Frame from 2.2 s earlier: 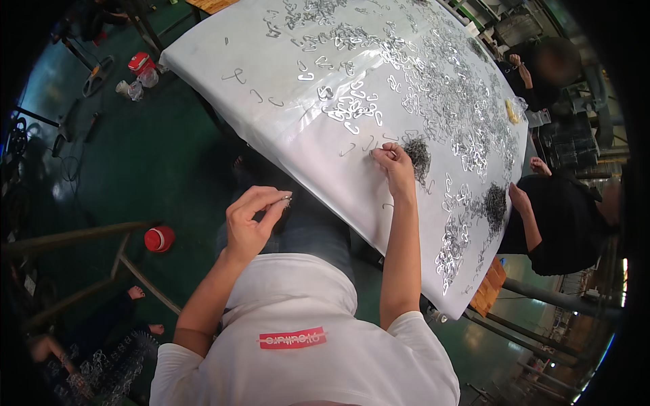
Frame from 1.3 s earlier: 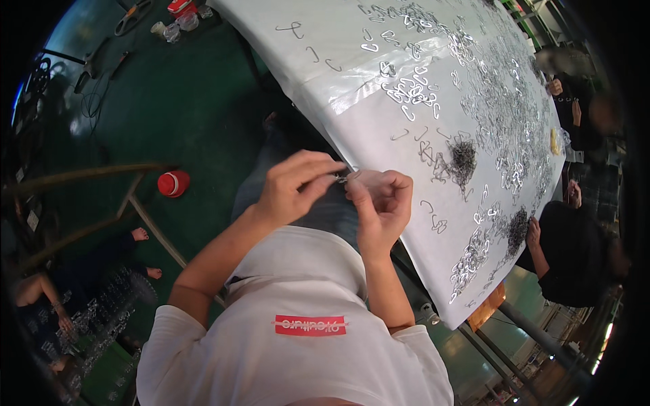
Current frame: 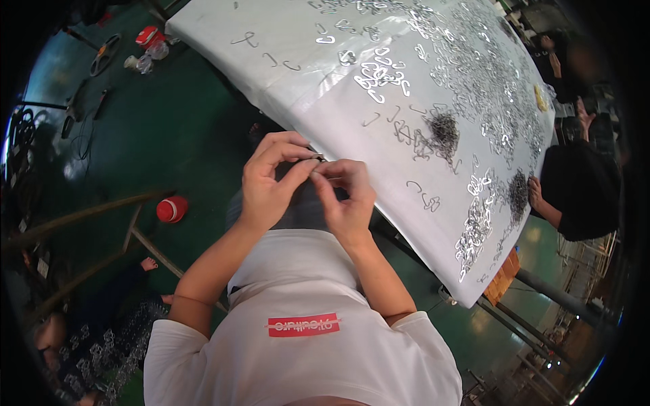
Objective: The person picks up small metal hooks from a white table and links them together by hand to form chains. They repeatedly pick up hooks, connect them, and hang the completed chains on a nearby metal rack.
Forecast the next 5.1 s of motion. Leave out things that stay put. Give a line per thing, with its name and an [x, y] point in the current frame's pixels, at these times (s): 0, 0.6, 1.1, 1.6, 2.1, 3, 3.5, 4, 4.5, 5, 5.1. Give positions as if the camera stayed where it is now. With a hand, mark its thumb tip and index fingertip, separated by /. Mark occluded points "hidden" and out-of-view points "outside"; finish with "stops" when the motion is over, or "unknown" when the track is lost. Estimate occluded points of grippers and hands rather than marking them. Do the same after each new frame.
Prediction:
thin dark wire hook: hidden hidden hidden hidden hidden hidden [384, 111] [353, 149] [339, 155] hidden hidden
left hand: [311, 164]/[310, 156] [301, 172]/[301, 163] [314, 168]/[310, 160] [307, 164]/[308, 150] [365, 78]/[370, 74] [310, 160]/[314, 152] [304, 167]/[307, 161] [318, 164]/[321, 157] [317, 163]/[319, 152] [366, 87]/[355, 73] [369, 82]/[360, 73]
right hand: [315, 173]/[329, 165] [416, 115]/[418, 112] [348, 163]/[345, 161] [325, 169]/[327, 165] [319, 185]/[321, 182] [314, 174]/[318, 168] [390, 113]/[395, 114] [355, 147]/[353, 147] [335, 162]/[338, 157] [325, 182]/[327, 176] [324, 182]/[326, 176]

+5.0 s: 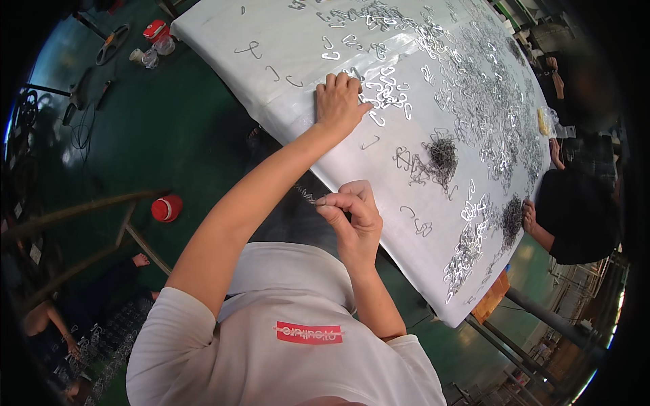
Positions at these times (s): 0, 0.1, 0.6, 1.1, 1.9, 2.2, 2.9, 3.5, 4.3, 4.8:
chain of linked metal hooks: [308, 196] [310, 196] [319, 195] [314, 187] [312, 192] [321, 188] [318, 189] [320, 190] [315, 178] [300, 184]
thin dark wire hook: [370, 143] [370, 143] [370, 143] [364, 151] [353, 167] [337, 189] hidden hidden hidden hidden
flat shiny silver hook: hidden [365, 96] [339, 164] hidden hidden hidden hidden hidden hidden hidden
left hand: [368, 106]/[358, 91] [371, 102]/[363, 92] [336, 162]/[339, 152] [306, 184]/[308, 176] [303, 186]/[304, 174] [311, 190]/[311, 175] [335, 103]/[338, 95] [358, 73]/[358, 75] [304, 182]/[307, 174] [292, 190]/[294, 180]
right hand: [318, 207]/[321, 201] [318, 207]/[320, 201] [327, 198]/[330, 192] [363, 154]/[364, 146] [354, 164]/[351, 161] [336, 195]/[333, 193] [328, 194]/[329, 191] [324, 193]/[325, 188] [306, 193]/[310, 188] [373, 157]/[400, 144]

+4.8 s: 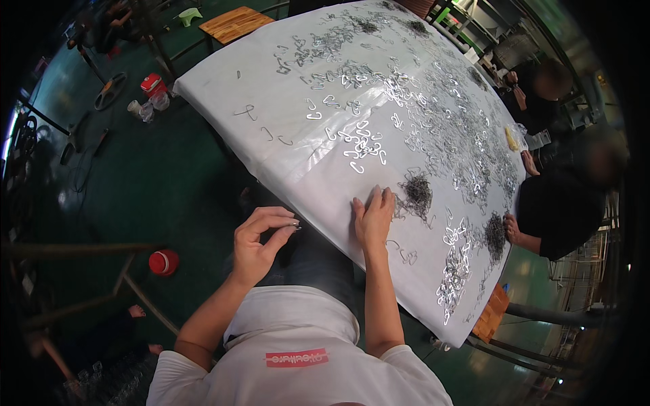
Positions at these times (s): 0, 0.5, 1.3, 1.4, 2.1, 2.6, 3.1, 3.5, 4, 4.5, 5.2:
chain of linked metal hooks: [298, 225] [298, 224] [300, 223] [300, 224] [313, 229] [308, 226] [312, 229] [309, 235] [309, 226] [305, 229] hidden
flat shiny silver hook: hidden hidden hidden hidden hidden hidden [333, 135] [318, 206] hidden hidden hidden
left hand: [291, 231]/[293, 222] [290, 229]/[293, 221] [292, 228]/[294, 221] [292, 227]/[295, 220] [303, 228]/[305, 220] [300, 188]/[304, 177] [337, 142]/[334, 131] [314, 204]/[315, 196] [304, 229]/[305, 220] [298, 230]/[300, 223] unknown
right hand: [357, 201]/[379, 187] [389, 188]/[389, 186] [346, 188]/[351, 186] [350, 182]/[352, 185] [320, 223]/[319, 221] [320, 227]/[321, 222] [316, 232]/[317, 230] [318, 231]/[319, 229] [371, 210]/[374, 204] [398, 192]/[396, 196] [402, 192]/[399, 192]

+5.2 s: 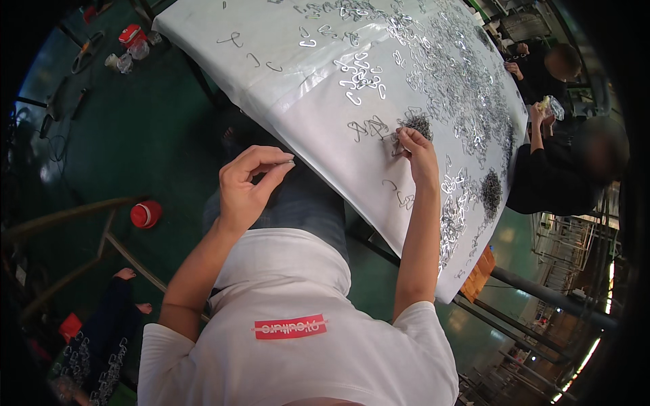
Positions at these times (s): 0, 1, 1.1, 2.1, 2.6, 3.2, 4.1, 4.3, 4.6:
chain of linked metal hooks: hidden [301, 164] [302, 161] [323, 161] [314, 159] [304, 160] stops
right hand: [401, 131]/[397, 130] [373, 170]/[372, 163] [373, 168]/[373, 162] [336, 156]/[336, 159] [322, 162]/[327, 161] [312, 158]/[316, 157] [361, 134]/[365, 133] [358, 131]/[364, 132] [352, 139]/[357, 138]

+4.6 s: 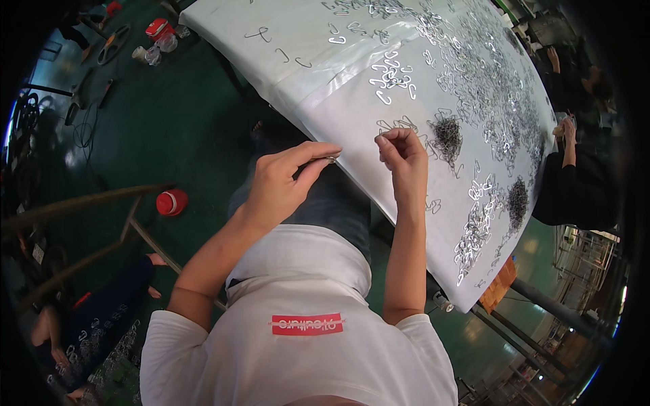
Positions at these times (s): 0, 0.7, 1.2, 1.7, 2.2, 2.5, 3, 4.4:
chain of linked metal hooks: [334, 157] [339, 165] [334, 163] [334, 163] [341, 138] [332, 138] [326, 136] [325, 146]
left hand: [327, 162]/[334, 147] [324, 156]/[318, 113] [381, 106]/[383, 98] [344, 95]/[348, 89] [336, 142]/[337, 131] [327, 144]/[327, 134] [320, 143]/[321, 134] [368, 72]/[366, 67]
right hand: [381, 139]/[385, 138] [352, 165]/[379, 161] [341, 174]/[363, 168] [342, 163]/[361, 160] [336, 153]/[351, 147] [387, 129]/[390, 127] [385, 123]/[382, 124] [328, 151]/[334, 145]

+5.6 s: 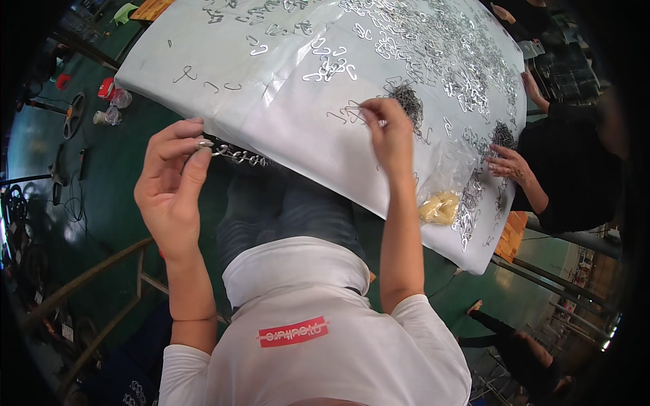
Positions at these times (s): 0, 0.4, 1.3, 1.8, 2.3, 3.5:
chain of linked metal hooks: [232, 153] [210, 153] [130, 197] [54, 201] [37, 327] outside
thin dark wire hook: hidden [369, 113] [108, 156] [45, 192] hidden hidden
left hand: [205, 151]/[200, 141] [158, 144]/[154, 136] [107, 174]/[104, 166] [63, 207]/[56, 206] [56, 335]/[47, 334] [92, 367]/[87, 367]
right hand: [361, 114]/[362, 110] [374, 112]/[382, 115] [101, 151]/[108, 148] [45, 194]/[45, 191] unknown

